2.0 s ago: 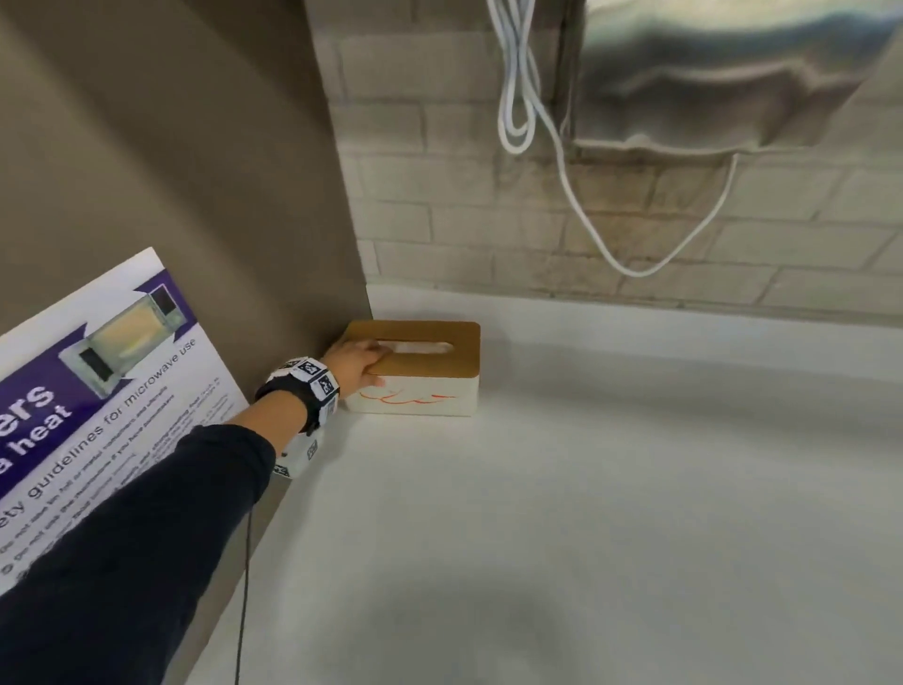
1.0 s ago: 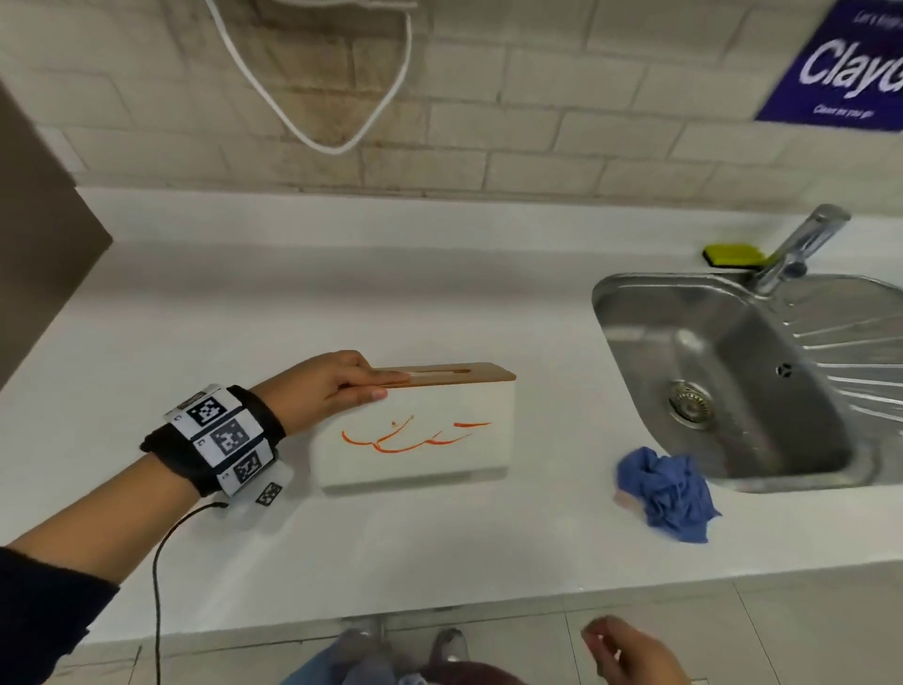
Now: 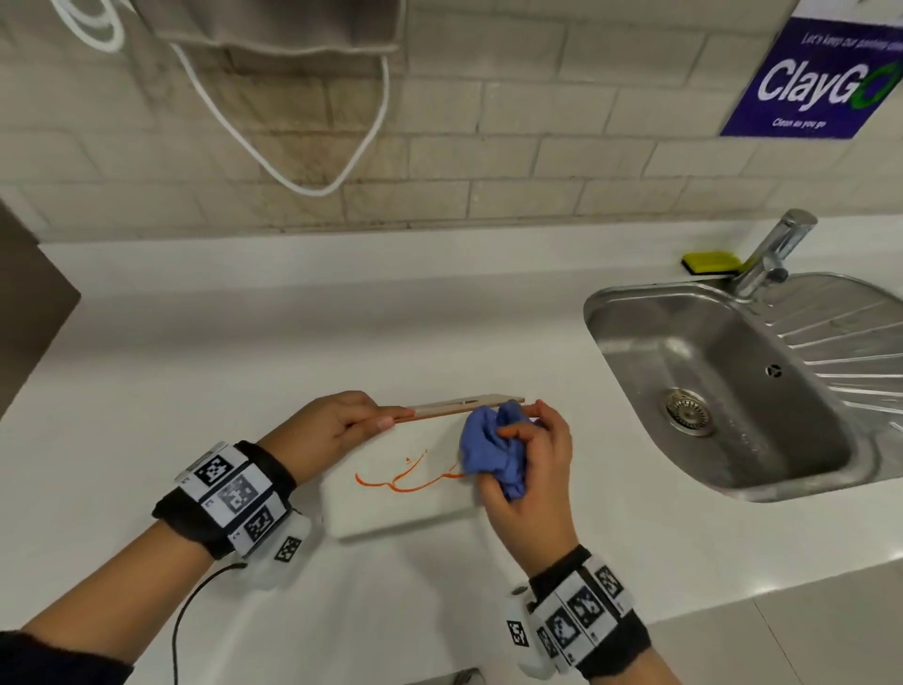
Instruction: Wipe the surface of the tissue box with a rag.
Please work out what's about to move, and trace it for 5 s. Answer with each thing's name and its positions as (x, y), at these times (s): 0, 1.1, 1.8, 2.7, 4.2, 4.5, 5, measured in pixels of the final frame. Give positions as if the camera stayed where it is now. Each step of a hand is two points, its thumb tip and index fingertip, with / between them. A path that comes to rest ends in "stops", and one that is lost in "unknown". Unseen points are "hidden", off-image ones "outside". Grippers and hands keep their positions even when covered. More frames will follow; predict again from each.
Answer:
white tissue box with wooden lid: (420, 465) (429, 453) (420, 463) (413, 458) (332, 417) (322, 370) (320, 405)
blue rag: (494, 446) (386, 493) (450, 461) (572, 482) (375, 386) (362, 396) (356, 382)
left hand: (389, 421)/(417, 407) (378, 396)/(411, 407) (383, 399)/(408, 414) (379, 487)/(403, 432) (308, 369)/(348, 344) (305, 355)/(342, 334) (298, 356)/(337, 335)
right hand: (487, 460)/(501, 426) (370, 529)/(370, 521) (435, 475)/(444, 429) (564, 479)/(559, 476) (359, 396)/(338, 366) (298, 434)/(295, 414) (318, 382)/(337, 381)

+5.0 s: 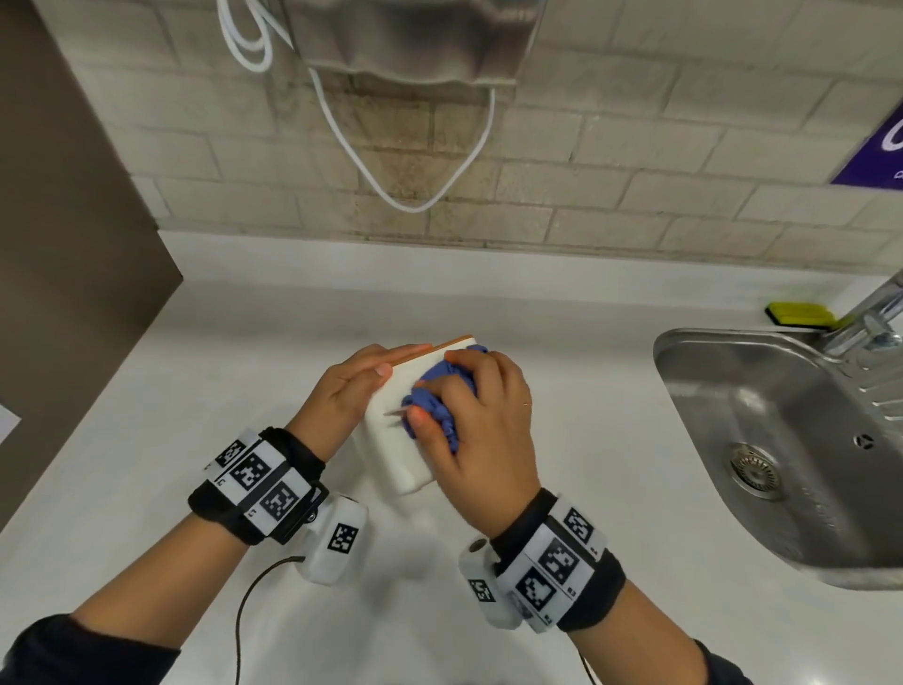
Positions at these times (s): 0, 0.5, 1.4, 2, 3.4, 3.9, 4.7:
white tissue box with wooden lid: (406, 417) (419, 431) (466, 487) (390, 435) (429, 466) (378, 457) (393, 456)
blue rag: (442, 400) (460, 406) (578, 510) (542, 528) (525, 462) (419, 413) (483, 450)
left hand: (392, 368)/(428, 351) (398, 375)/(437, 359) (466, 511)/(496, 461) (453, 518)/(421, 458) (392, 436)/(416, 389) (352, 406)/(388, 375) (354, 409)/(390, 376)
right hand: (413, 397)/(423, 395) (451, 409)/(441, 401) (575, 519)/(564, 492) (538, 541)/(530, 508) (523, 462)/(520, 420) (409, 409)/(390, 398) (446, 480)/(463, 480)

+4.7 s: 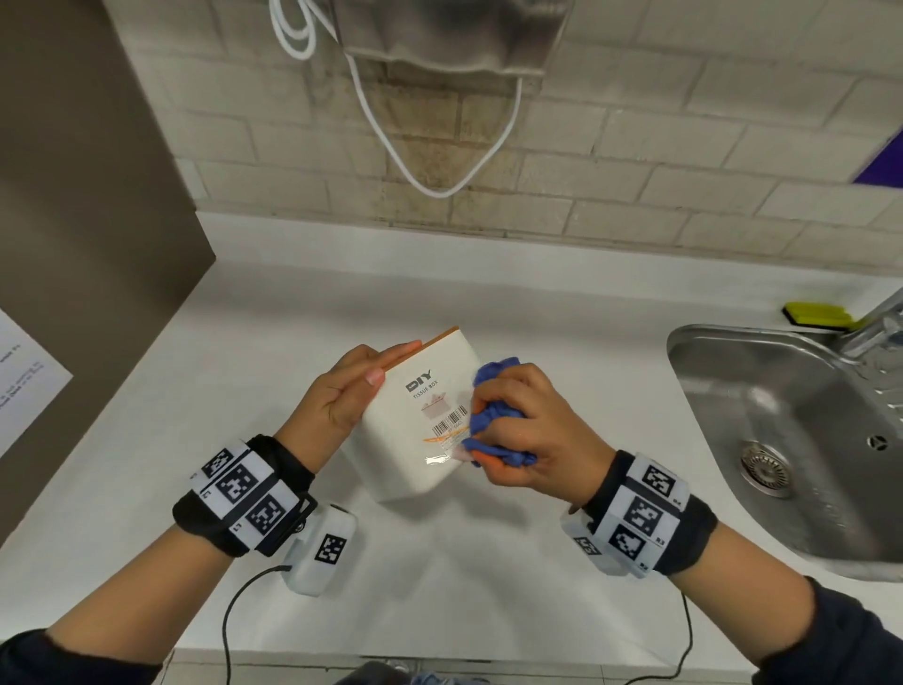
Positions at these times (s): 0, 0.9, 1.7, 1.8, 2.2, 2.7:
white tissue box with wooden lid: (416, 414) (408, 423) (409, 423) (439, 401) (463, 456) (420, 427)
blue rag: (499, 414) (450, 388) (434, 399) (386, 449) (578, 435) (535, 487)
left hand: (383, 368)/(415, 341) (389, 370)/(425, 346) (392, 368)/(427, 347) (388, 364)/(423, 346) (426, 417)/(455, 378) (379, 493)/(419, 437)
right hand: (465, 438)/(480, 442) (425, 399)/(434, 373) (414, 403)/(416, 401) (363, 466)/(373, 459) (565, 416)/(555, 418) (524, 471)/(515, 470)

